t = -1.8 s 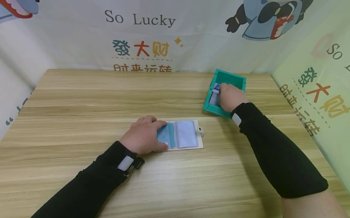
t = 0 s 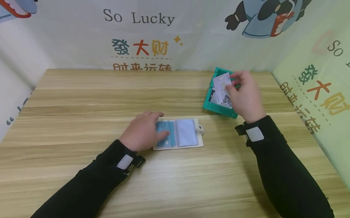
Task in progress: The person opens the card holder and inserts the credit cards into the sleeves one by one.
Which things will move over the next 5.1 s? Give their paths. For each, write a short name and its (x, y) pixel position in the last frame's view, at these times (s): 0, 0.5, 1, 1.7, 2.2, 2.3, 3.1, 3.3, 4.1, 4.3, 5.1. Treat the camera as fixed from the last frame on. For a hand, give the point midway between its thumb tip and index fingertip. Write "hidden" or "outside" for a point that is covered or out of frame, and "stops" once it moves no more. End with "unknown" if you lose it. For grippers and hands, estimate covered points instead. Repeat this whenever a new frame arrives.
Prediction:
pale lavender credit card: (222, 88) (196, 105) (181, 116) (172, 122) (171, 128) (171, 129) (171, 131) (171, 132) (172, 131) (174, 131) (181, 132)
left hand: (163, 122) (167, 117) (170, 114) (163, 114) (163, 120) (163, 120) (164, 123) (164, 123) (166, 123) (167, 124) (171, 127)
right hand: (221, 83) (196, 101) (183, 113) (187, 116) (188, 123) (188, 124) (188, 126) stops

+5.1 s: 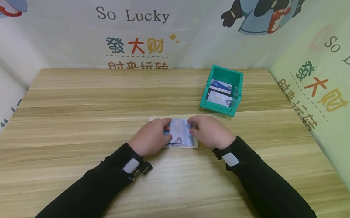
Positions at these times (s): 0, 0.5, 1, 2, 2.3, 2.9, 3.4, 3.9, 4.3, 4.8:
pale lavender credit card: (178, 131) (180, 133) (181, 133) (181, 130) (181, 130) (178, 128) (176, 127) (177, 128) (171, 126) (170, 126)
left hand: (168, 126) (169, 128) (171, 128) (169, 127) (169, 128) (161, 119) (165, 127) stops
right hand: (184, 126) (183, 126) (183, 123) (181, 125) (180, 125) (180, 122) (179, 120) (176, 121) (173, 129) (172, 135)

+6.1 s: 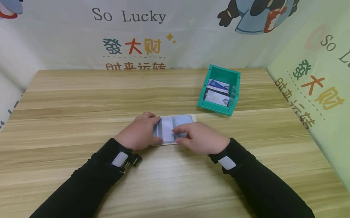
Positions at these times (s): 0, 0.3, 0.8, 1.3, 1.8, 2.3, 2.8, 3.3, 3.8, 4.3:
pale lavender credit card: (217, 99) (217, 99) (217, 99) (209, 97) (210, 97) (210, 96) (210, 95) (212, 89) (218, 84) (202, 97)
right hand: (171, 134) (188, 110) (209, 94) (209, 98) (210, 95) (210, 92) (210, 90) (210, 88) (217, 73) (204, 86)

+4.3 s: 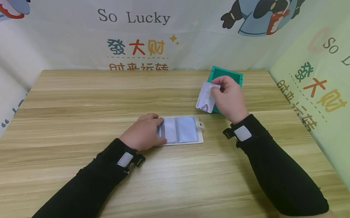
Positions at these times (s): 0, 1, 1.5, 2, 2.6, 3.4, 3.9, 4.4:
pale lavender credit card: (207, 97) (187, 115) (184, 118) (180, 123) (174, 127) (171, 130) stops
right hand: (207, 87) (188, 110) (185, 115) (182, 121) (177, 125) (175, 131) (173, 132) (171, 130)

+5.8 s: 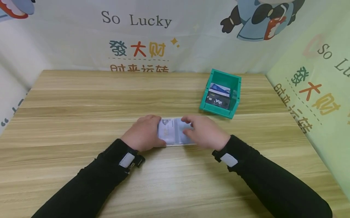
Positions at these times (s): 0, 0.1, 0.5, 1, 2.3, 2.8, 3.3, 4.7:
white card holder with clear sleeves: (176, 131) (176, 131) (176, 132) (177, 132) (170, 136) stops
left hand: (161, 132) (161, 131) (161, 129) (159, 120) (167, 119) (167, 128) (168, 130) (167, 132)
right hand: (178, 126) (182, 129) (187, 136) (187, 135) (174, 141) (179, 135) (174, 129) (167, 130)

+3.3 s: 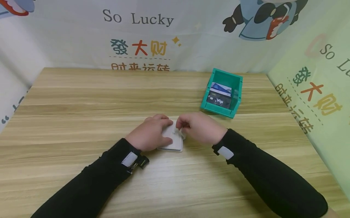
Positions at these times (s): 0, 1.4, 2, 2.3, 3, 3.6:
right hand: (175, 128) (168, 129) stops

